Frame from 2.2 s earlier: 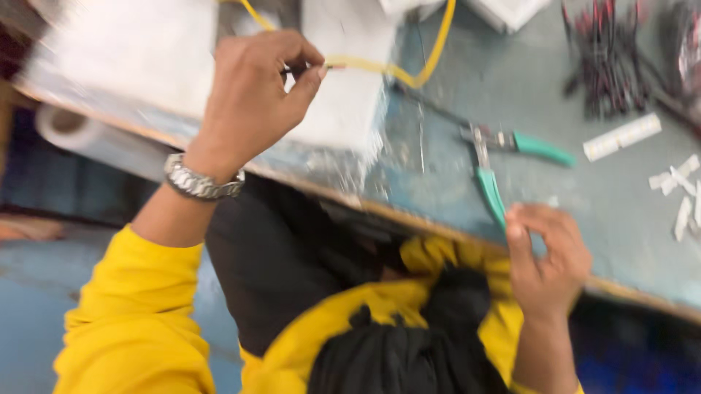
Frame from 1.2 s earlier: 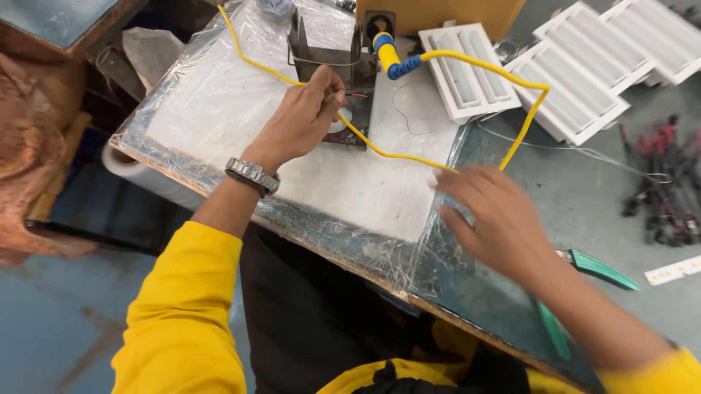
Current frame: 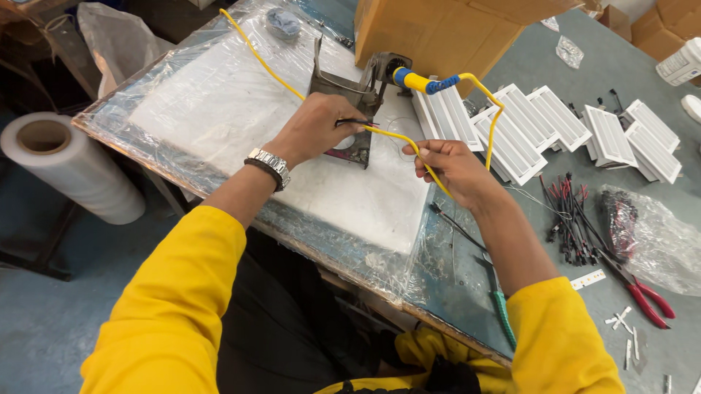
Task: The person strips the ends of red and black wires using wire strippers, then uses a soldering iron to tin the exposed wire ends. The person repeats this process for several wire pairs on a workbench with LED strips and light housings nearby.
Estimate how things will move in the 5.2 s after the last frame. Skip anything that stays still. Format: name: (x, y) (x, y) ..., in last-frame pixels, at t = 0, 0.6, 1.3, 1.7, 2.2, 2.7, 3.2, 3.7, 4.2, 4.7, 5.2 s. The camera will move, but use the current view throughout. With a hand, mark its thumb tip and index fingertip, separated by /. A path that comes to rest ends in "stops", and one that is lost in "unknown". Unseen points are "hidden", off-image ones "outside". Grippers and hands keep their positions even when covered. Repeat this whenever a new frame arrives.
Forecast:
left hand: (365, 127)/(367, 117) (372, 125)/(368, 119) (363, 119)/(363, 117) (364, 121)/(362, 118) (365, 122)/(363, 119) (366, 126)/(366, 126) stops
right hand: (419, 152)/(406, 153) (404, 152)/(398, 125) (403, 161)/(387, 123) (395, 173)/(375, 129) (395, 172)/(376, 127) (397, 192)/(375, 133) (392, 195)/(373, 146) (395, 198)/(380, 156) (405, 195)/(388, 162) (436, 117)/(383, 144) (431, 117)/(376, 147)

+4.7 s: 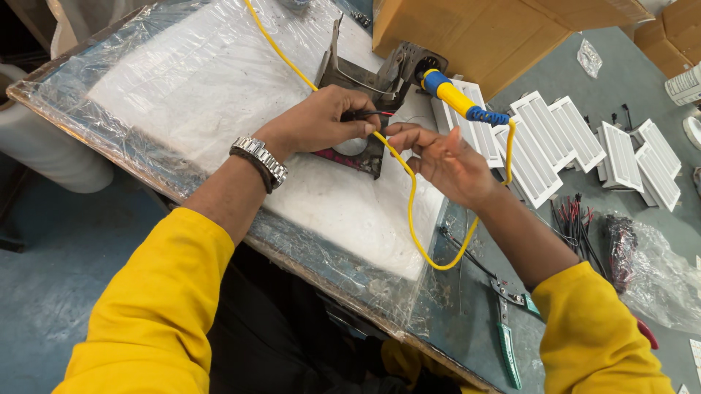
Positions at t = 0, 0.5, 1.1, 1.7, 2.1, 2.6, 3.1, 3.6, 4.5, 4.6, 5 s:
short black cable with red wire tip: (357, 114) (356, 115) (357, 114) (368, 119) (370, 129) (371, 135) (359, 133) (354, 132) (357, 149) (359, 148) (363, 153)
left hand: (372, 130)/(374, 125) (372, 131)/(375, 125) (374, 129)/(377, 126) (361, 129)/(357, 143) (360, 136)/(350, 150) (358, 140)/(343, 152) (345, 136)/(332, 151) (342, 140)/(332, 153) (364, 161)/(347, 144) (368, 159)/(351, 142) (371, 158)/(353, 143)
right hand: (460, 126)/(393, 145) (453, 125)/(383, 146) (452, 147)/(393, 161) (438, 175)/(399, 150) (398, 210)/(396, 158) (387, 216)/(395, 160) (357, 219)/(388, 158) (338, 220)/(393, 158) (355, 205)/(421, 152) (356, 205)/(420, 150) (354, 201)/(414, 147)

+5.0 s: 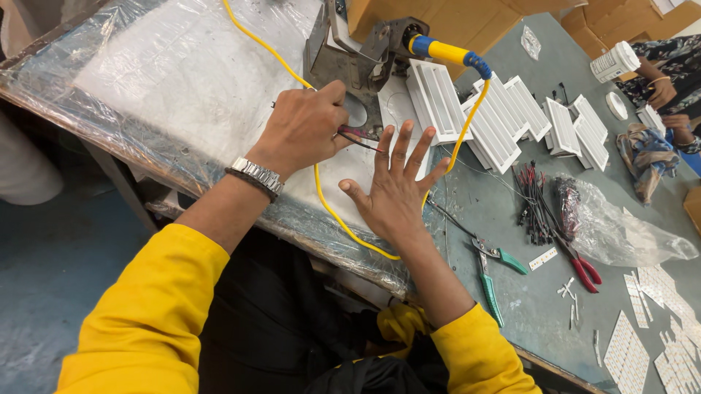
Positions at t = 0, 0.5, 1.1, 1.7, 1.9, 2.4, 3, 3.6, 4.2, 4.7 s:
short black cable with red wire tip: (345, 136) (339, 141) (331, 139) (329, 138) (330, 138) (328, 136) (329, 137) (331, 138) (339, 136) (336, 129)
right hand: (339, 183)/(391, 128) (334, 188)/(384, 132) (345, 197)/(371, 145) (454, 139)/(406, 111) (442, 135)/(395, 109) (433, 148)/(391, 118) (428, 143)/(385, 115) (423, 147)/(385, 119) (416, 141)/(385, 120) (414, 172)/(381, 164)

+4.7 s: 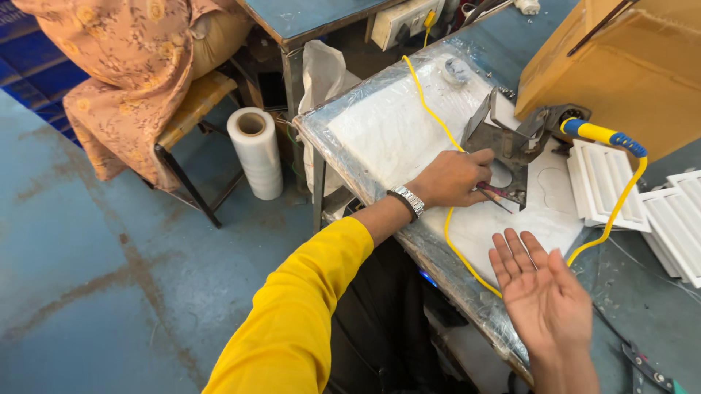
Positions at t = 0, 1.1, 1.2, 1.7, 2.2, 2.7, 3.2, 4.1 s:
short black cable with red wire tip: (484, 193) (478, 245) (492, 266) (412, 242) (430, 265) (438, 278) (387, 241) hidden
left hand: (492, 199)/(478, 186) (463, 248)/(474, 235) (478, 270)/(486, 253) (424, 254)/(433, 237) (441, 257)/(454, 248) (449, 267)/(461, 261) (401, 243)/(402, 230) (462, 293)/(451, 283)
right hand: (560, 250)/(524, 235) (581, 354)/(552, 310) (575, 357)/(555, 312) (603, 372)/(601, 332) (552, 333)/(574, 307) (568, 344)/(603, 319) (569, 351)/(605, 326) outside

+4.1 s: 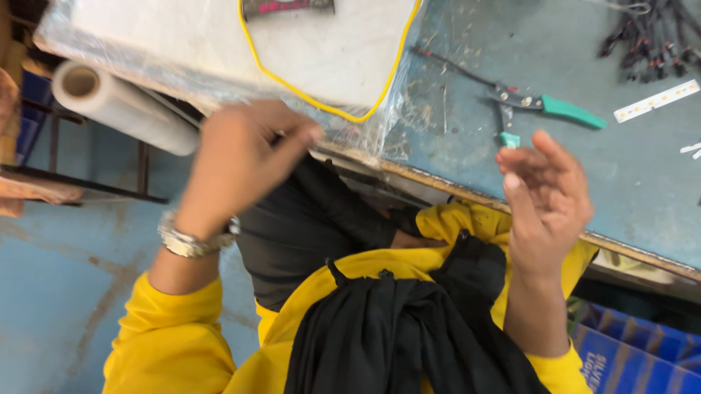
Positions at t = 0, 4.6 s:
right hand: (510, 175)/(539, 141) (609, 210)/(605, 201)

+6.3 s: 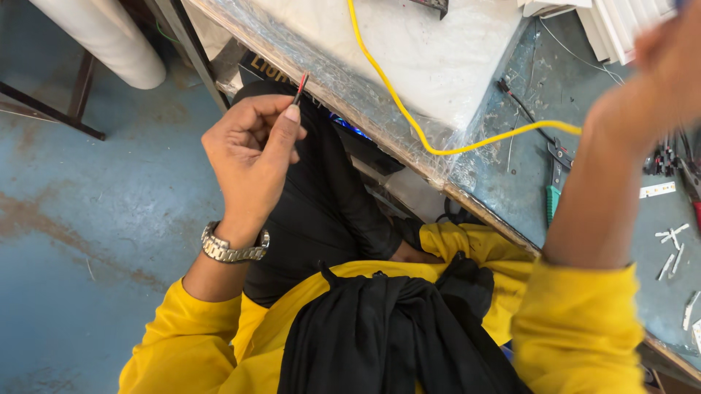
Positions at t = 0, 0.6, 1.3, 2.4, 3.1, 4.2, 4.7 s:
short black cable with red wire tip: (297, 98) (427, 154) (483, 165) (474, 167) hidden (462, 166) (467, 171)
yellow and blue soldering iron with yellow cord: hidden (576, 246) (540, 239) (533, 238) stops
left hand: (294, 110)/(295, 102) (418, 163)/(422, 159) (479, 175)/(478, 171) (467, 179)/(467, 175) unknown
right hand: outside/(665, 85) (604, 254)/(581, 247) (563, 248)/(548, 236) (556, 248)/(543, 234) stops

